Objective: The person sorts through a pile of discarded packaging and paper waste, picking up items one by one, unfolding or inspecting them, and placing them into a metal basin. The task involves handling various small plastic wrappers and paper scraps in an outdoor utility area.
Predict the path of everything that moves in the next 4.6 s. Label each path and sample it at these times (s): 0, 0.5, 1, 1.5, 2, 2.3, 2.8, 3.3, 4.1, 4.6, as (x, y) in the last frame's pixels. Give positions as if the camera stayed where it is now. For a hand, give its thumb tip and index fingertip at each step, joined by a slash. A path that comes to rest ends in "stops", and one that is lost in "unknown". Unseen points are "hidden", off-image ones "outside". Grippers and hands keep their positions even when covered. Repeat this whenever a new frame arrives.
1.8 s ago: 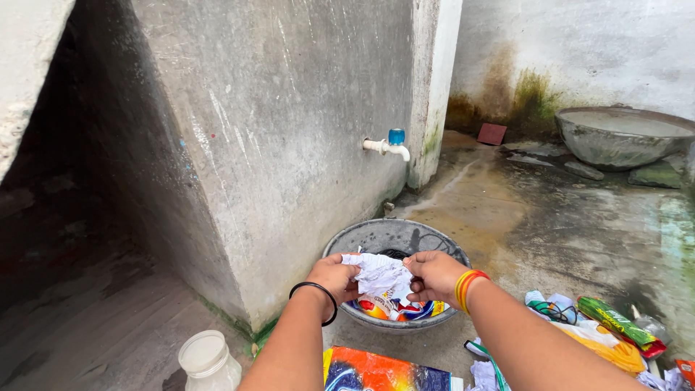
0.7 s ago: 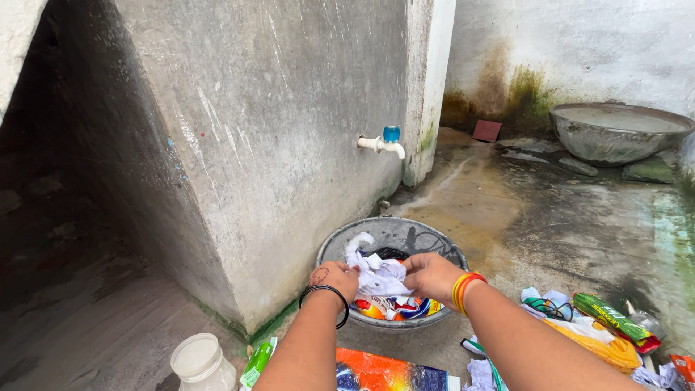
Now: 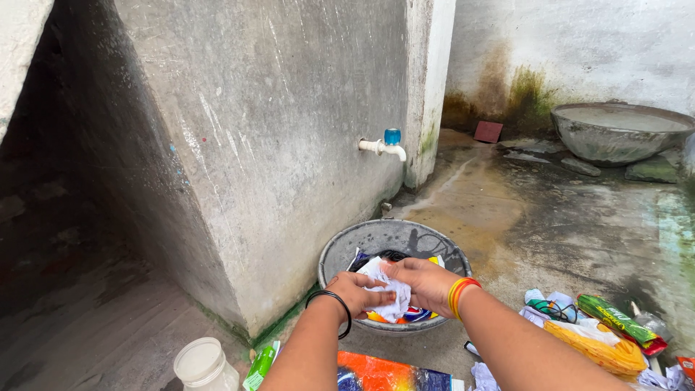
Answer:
left hand: (394, 300)/(384, 291) (368, 290)/(369, 281) (386, 308)/(360, 293) (353, 268)/(353, 274) (366, 256)/(368, 278) (379, 286)/(364, 274) (375, 292)/(366, 261) (381, 258)/(396, 266) (369, 283)/(367, 274) (380, 281)/(372, 271)
right hand: (385, 265)/(384, 272) (401, 292)/(399, 267) (388, 275)/(386, 274) (387, 294)/(390, 272) (398, 285)/(393, 277) (394, 296)/(396, 284) (395, 290)/(400, 280) (403, 282)/(394, 265) (402, 285)/(407, 274) (405, 277)/(405, 271)

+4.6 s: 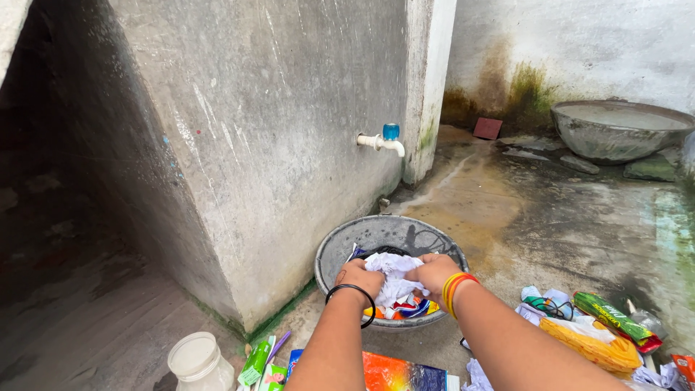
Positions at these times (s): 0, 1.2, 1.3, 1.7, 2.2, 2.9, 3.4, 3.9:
crumpled white paper: (394, 278) (380, 280) (384, 283) (388, 280) (412, 272) (378, 273) (378, 286) (402, 277)
left hand: (378, 278)/(371, 268) (392, 278)/(382, 270) (395, 284)/(385, 268) (390, 282)/(389, 262) (409, 280)/(404, 272) (371, 278)/(368, 269) (375, 284)/(381, 271) (392, 268)/(401, 260)
right hand: (403, 274)/(404, 268) (393, 282)/(389, 280) (394, 282)/(397, 276) (395, 280)/(396, 271) (421, 285)/(419, 271) (398, 264)/(394, 270) (385, 283)/(376, 277) (413, 274)/(400, 267)

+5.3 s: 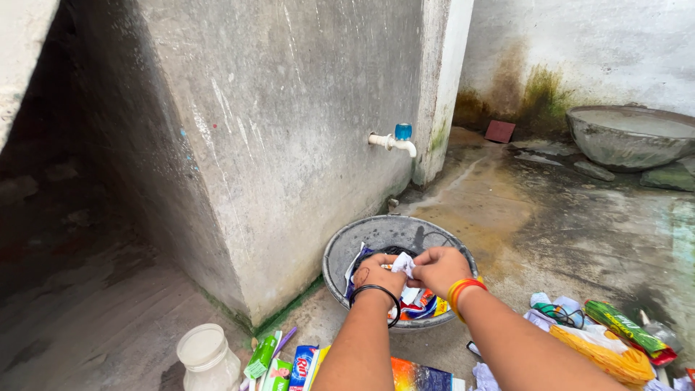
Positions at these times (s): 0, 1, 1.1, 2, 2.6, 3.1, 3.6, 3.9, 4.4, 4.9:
crumpled white paper: (403, 266) (381, 251) (382, 249) (387, 255) (406, 272) hidden hidden hidden (431, 276) hidden
left hand: (404, 274)/(398, 264) (378, 268)/(387, 243) (375, 259)/(383, 241) (384, 250)/(384, 262) (402, 264)/(404, 257) (407, 318)/(382, 297) (399, 317)/(381, 306) (380, 310)/(391, 302) (373, 325)/(371, 316) (372, 325)/(369, 310)
right hand: (413, 270)/(412, 267) (383, 253)/(376, 262) (381, 249)/(374, 257) (387, 273)/(385, 255) (392, 248)/(381, 261) (397, 291)/(400, 303) (394, 260)/(413, 285) (401, 253)/(413, 278) (409, 330)/(411, 325) (430, 291)/(432, 264)

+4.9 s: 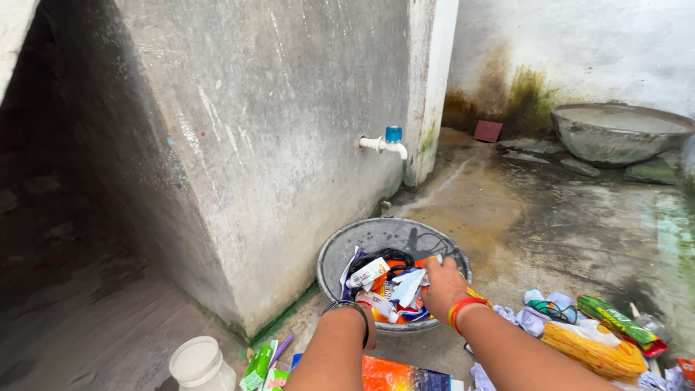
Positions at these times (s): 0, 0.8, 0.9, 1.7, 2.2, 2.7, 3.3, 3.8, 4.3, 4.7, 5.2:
white paper sheet with green edge: (493, 374) (493, 374) (493, 374) (491, 362) (396, 326) (376, 338) (377, 338) (394, 383) (385, 362) (377, 378) (382, 374)
left hand: (367, 333)/(363, 317) (444, 315)/(440, 293) (456, 322)/(452, 297) (388, 365)/(382, 345) (394, 331)/(380, 329) (373, 334)/(370, 343) (379, 344)/(365, 343) (381, 327)/(381, 356) (371, 363)/(362, 369) (351, 357)/(344, 357) (384, 376)/(369, 362)
right hand: (424, 295)/(426, 267) (538, 343)/(540, 328) (546, 345)/(544, 331) outside/(497, 388) (426, 341)/(419, 327) (379, 352)/(381, 334) (386, 356)/(381, 357) (395, 355)/(389, 347) (405, 340)/(402, 337) (393, 356)/(393, 355) (408, 338)/(403, 334)

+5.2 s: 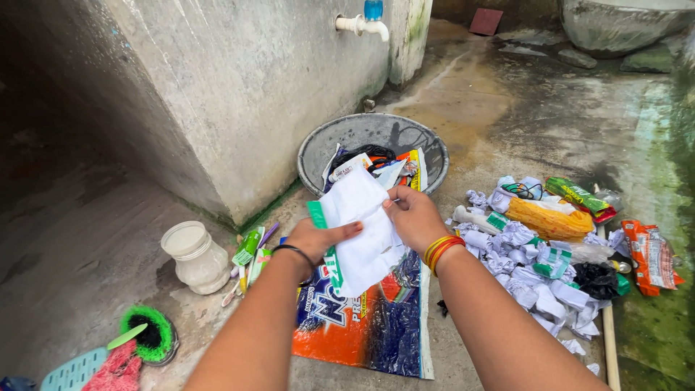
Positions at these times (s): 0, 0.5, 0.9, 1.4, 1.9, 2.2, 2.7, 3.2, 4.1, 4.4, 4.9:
white paper sheet with green edge: (359, 230) (357, 226) (359, 222) (364, 222) (355, 216) (357, 227) (353, 233) (357, 239) (373, 239) (374, 235) (370, 258)
left hand: (361, 230)/(350, 226) (322, 235)/(322, 237) (343, 209)/(332, 222) (320, 225)/(318, 231) (310, 204)/(307, 223) (307, 217)/(294, 231) (279, 221)/(279, 233) (304, 214)/(295, 232) (310, 236)/(304, 234) (307, 218)/(292, 228) (345, 201)/(336, 194)
right hand: (385, 204)/(381, 202) (394, 207)/(392, 209) (394, 209)/(390, 210) (414, 210)/(411, 209) (407, 213)/(401, 214) (403, 215)/(401, 215) (408, 221)/(405, 220) (418, 221)/(409, 224) (434, 226)/(430, 217) (439, 229)/(434, 222) (396, 207)/(400, 185)

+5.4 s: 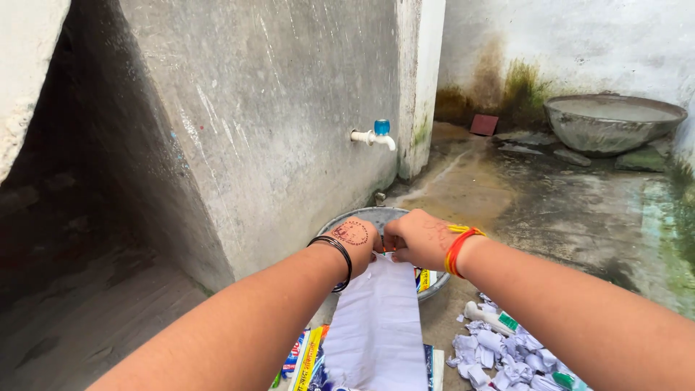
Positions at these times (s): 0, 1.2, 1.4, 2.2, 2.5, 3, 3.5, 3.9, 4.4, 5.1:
white paper sheet with green edge: (376, 324) (364, 326) (355, 341) (377, 344) (381, 343) (386, 337) (377, 342) (377, 324) (389, 339) (378, 348)
left hand: (371, 261)/(377, 252) (382, 274)/(380, 276) (375, 282)/(377, 274) (366, 290)/(384, 279) (380, 286)/(382, 281) (379, 295)/(379, 288) (366, 291)/(377, 281) (375, 293)/(381, 289) (363, 293)/(374, 281) (370, 292)/(378, 285)
right hand: (397, 259)/(394, 250) (397, 281)/(394, 274) (393, 295)/(388, 286) (396, 284)/(386, 276) (402, 282)/(385, 277) (395, 292)/(393, 284) (409, 293)/(393, 279) (396, 295)/(397, 289) (421, 291)/(398, 279) (396, 295)/(398, 290)

